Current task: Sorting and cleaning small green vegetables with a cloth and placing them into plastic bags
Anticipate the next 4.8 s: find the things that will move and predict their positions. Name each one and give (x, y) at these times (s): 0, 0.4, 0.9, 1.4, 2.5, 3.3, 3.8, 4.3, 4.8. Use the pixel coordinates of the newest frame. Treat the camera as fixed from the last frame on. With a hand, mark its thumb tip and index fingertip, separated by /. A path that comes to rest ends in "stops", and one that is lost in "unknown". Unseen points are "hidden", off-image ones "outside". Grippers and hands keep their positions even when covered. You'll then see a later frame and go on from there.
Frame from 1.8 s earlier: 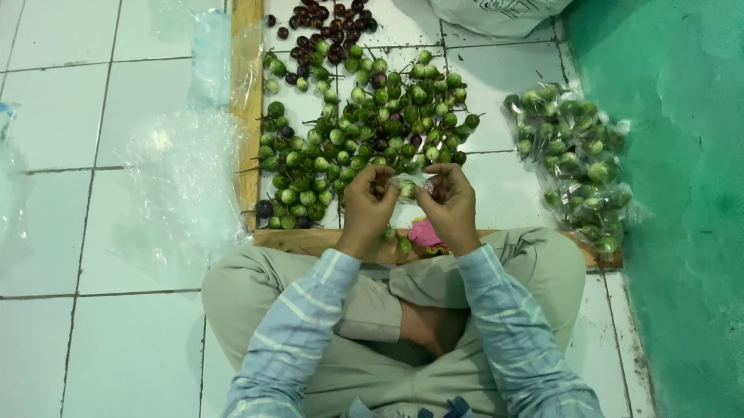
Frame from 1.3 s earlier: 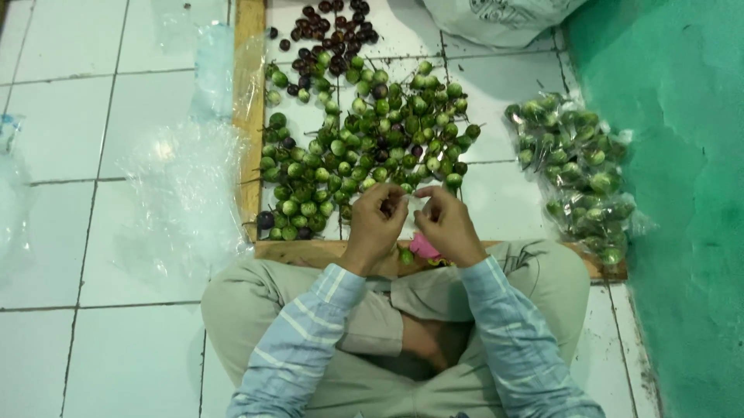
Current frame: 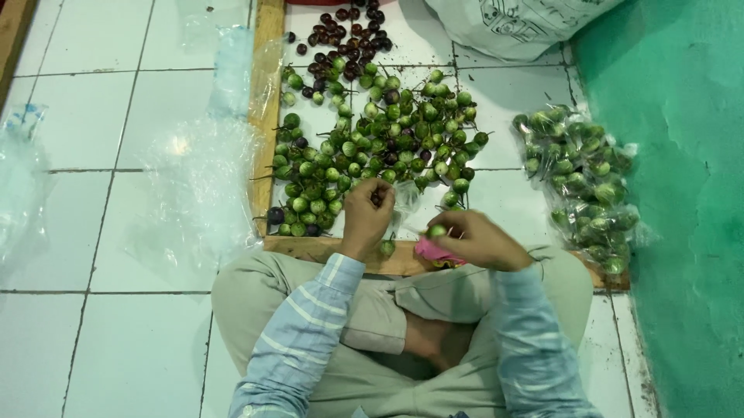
small clear plastic bag: (403, 203) (413, 198) (408, 206) (409, 205) (413, 211) (408, 217) (412, 215) (410, 215) (443, 210)
small round green eggplant: (437, 232) (414, 203) (405, 216) hidden hidden hidden hidden hidden hidden
small round green eggplant: (386, 247) (386, 247) (386, 247) (389, 250) (417, 202) (407, 229) hidden hidden hidden
left hand: (390, 190)/(390, 190) (400, 194)/(401, 196) (391, 194)/(394, 195) (397, 196)/(397, 195) (404, 196)/(407, 199) (397, 205)/(394, 203) (395, 204)/(398, 198) (407, 205)/(413, 185) (431, 234)/(443, 233)
right hand: (433, 238)/(428, 227) (410, 208)/(422, 177) (425, 195)/(422, 201) (386, 264)/(379, 247) (412, 205)/(420, 193) (424, 207)/(419, 202) (430, 207)/(423, 196) (415, 203)/(410, 201) (456, 173)/(451, 169)

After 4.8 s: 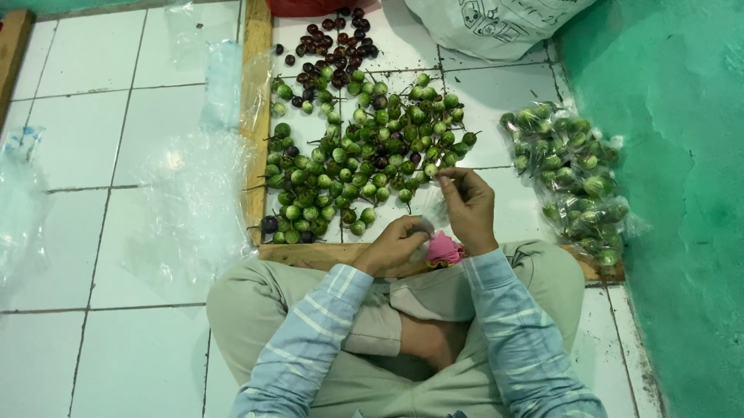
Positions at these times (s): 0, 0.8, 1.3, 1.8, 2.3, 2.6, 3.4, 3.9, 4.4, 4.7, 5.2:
small clear plastic bag: (432, 211) (384, 239) (408, 250) (403, 217) (404, 213) (389, 218) (402, 220) (550, 182) (613, 160) (623, 156) (620, 158)
pink cloth with yellow trim: (442, 248) (442, 248) (442, 248) (442, 248) (442, 248) (442, 248) (442, 248) (442, 248) (442, 248) (442, 248) (569, 248)
left hand: (423, 236)/(434, 234) (373, 234)/(370, 234) (403, 217)/(410, 217) (393, 206)/(396, 191) (402, 204)/(403, 203) (390, 205)/(392, 203) (405, 201)/(402, 206) (528, 196)/(517, 177) (604, 195)/(590, 179) (585, 205)/(576, 187) (455, 260)/(434, 233)
right hand: (442, 174)/(437, 170) (392, 233)/(383, 244) (406, 220)/(397, 217) (392, 217)/(392, 195) (412, 207)/(403, 194) (395, 215)/(389, 198) (407, 228)/(413, 192) (569, 172)/(591, 165) (605, 172)/(617, 161) (599, 176)/(619, 159) (451, 221)/(457, 208)

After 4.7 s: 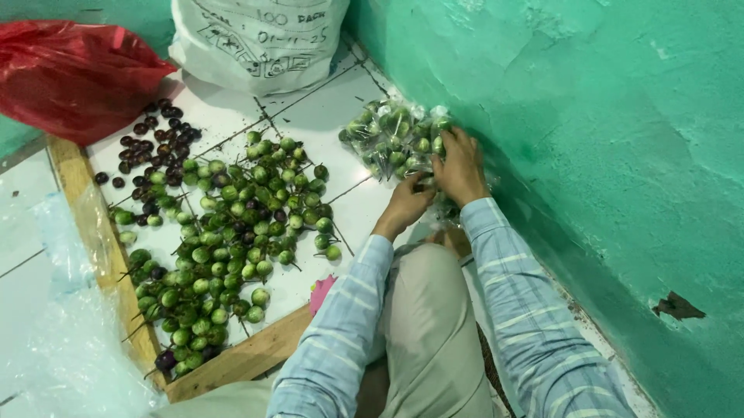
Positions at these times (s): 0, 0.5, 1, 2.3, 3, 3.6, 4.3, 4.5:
pink cloth with yellow trim: (322, 293) (328, 302) (284, 302) (291, 313) (255, 327) (286, 313) (268, 299) (239, 310)
left hand: (436, 190)/(426, 173) (344, 307)/(321, 286) (297, 303)/(286, 291) (294, 298)/(291, 303) (264, 301)/(271, 309) (285, 291)/(294, 286) (277, 293)/(259, 278) (274, 300)/(264, 285)
right hand: (433, 158)/(441, 134) (330, 266)/(335, 247) (276, 294)/(302, 287) (291, 284)/(307, 287) (267, 299)/(286, 271) (279, 300)/(288, 290) (288, 254)/(273, 250) (252, 306)/(247, 272)

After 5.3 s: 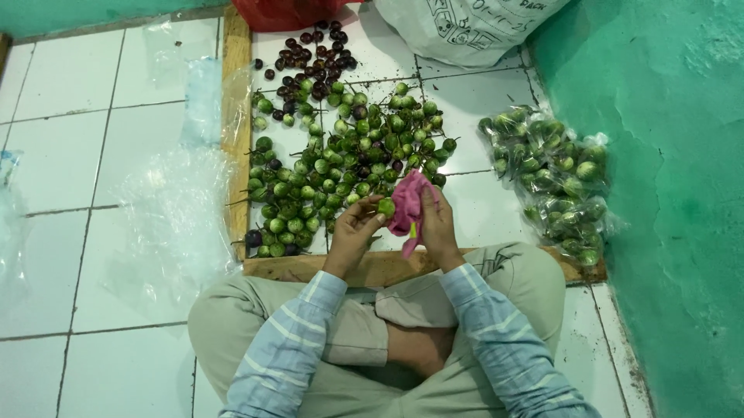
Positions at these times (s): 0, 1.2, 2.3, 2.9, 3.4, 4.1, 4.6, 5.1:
pink cloth with yellow trim: (408, 206) (411, 205) (398, 218) (404, 212) (381, 231) (420, 206) stops
small round green eggplant: (386, 207) (380, 232) (376, 222) (376, 211) (377, 227) (378, 246) (383, 258) (374, 265)
left hand: (384, 216)/(381, 198) (395, 235)/(390, 220) (387, 228)/(375, 210) (369, 207)/(371, 211) (372, 213)/(374, 218) (386, 252)/(377, 236) (382, 263)/(372, 255) (371, 238)/(361, 227)
right hand: (421, 180)/(410, 194) (403, 206)/(403, 194) (395, 213)/(393, 195) (404, 207)/(397, 193) (379, 228)/(376, 210) (412, 199)/(417, 197) stops

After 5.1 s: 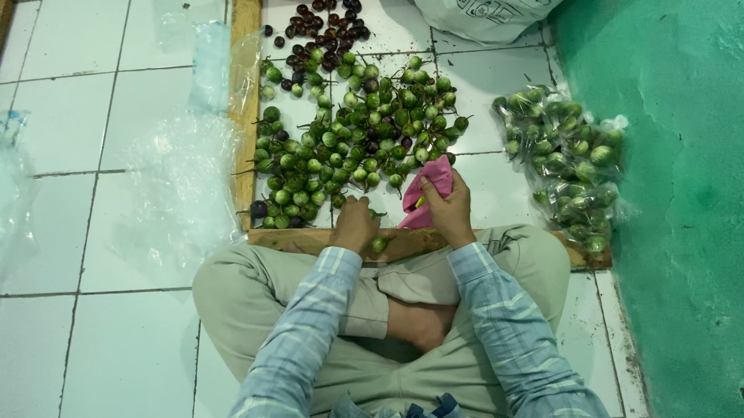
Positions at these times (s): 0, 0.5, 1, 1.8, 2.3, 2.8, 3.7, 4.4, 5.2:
pink cloth with yellow trim: (427, 190) (423, 185) (400, 205) (396, 206) (394, 203) (389, 203) (398, 204) (380, 208) (404, 202)
small round green eggplant: (371, 215) (387, 196) (386, 211) (383, 213) (380, 215) (378, 195) hidden hidden (372, 201)
left hand: (376, 218)/(365, 207) (392, 193)/(389, 188) (390, 196)/(394, 199) (385, 196)/(386, 196) (386, 224)/(375, 184) (373, 195)/(374, 192) (389, 222)/(388, 204) (375, 198)/(377, 201) (386, 208)/(369, 192)
right hand: (419, 178)/(426, 178) (430, 172)/(424, 172) (398, 199)/(400, 194) (395, 195)/(392, 190) (382, 206)/(383, 192) (382, 196)/(379, 165) (377, 204)/(386, 200) (366, 217)/(376, 183) (421, 165)/(397, 185)

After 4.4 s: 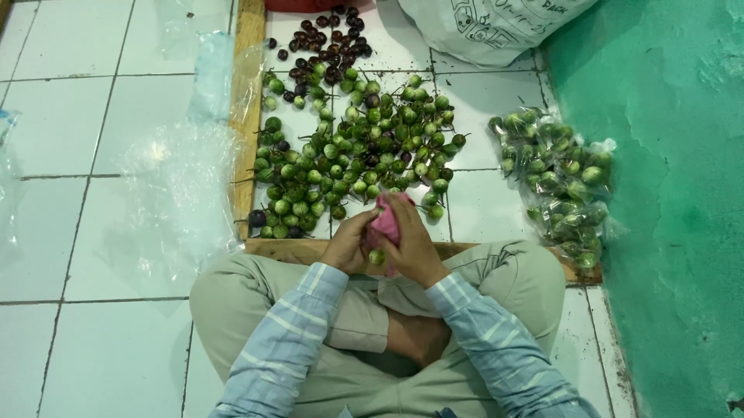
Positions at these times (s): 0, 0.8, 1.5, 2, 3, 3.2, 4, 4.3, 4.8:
pink cloth with yellow trim: (386, 222) (410, 217) (404, 224) (426, 211) (435, 207) (434, 208) (413, 212) (403, 225) (421, 211)
small round green eggplant: hidden (376, 215) (388, 234) (360, 245) (364, 263) stops
small round green eggplant: hidden hidden hidden (318, 209) (319, 208) (319, 206) (391, 213) (391, 210) (392, 206)
left hand: (378, 212)/(380, 215) (389, 222)/(373, 205) (395, 245)/(386, 199) (362, 250)/(353, 241) (350, 217)/(334, 213) (338, 216)/(327, 207) (404, 221)/(404, 194) (392, 233)/(396, 201) (396, 217)/(389, 194)
right hand: (372, 231)/(382, 197) (429, 182)/(403, 200) (398, 213)/(398, 210) (435, 191)/(436, 200) (440, 185)/(444, 196) (438, 188)/(441, 198) (411, 190)/(397, 187) (392, 218)/(395, 213) (435, 190)/(425, 208)

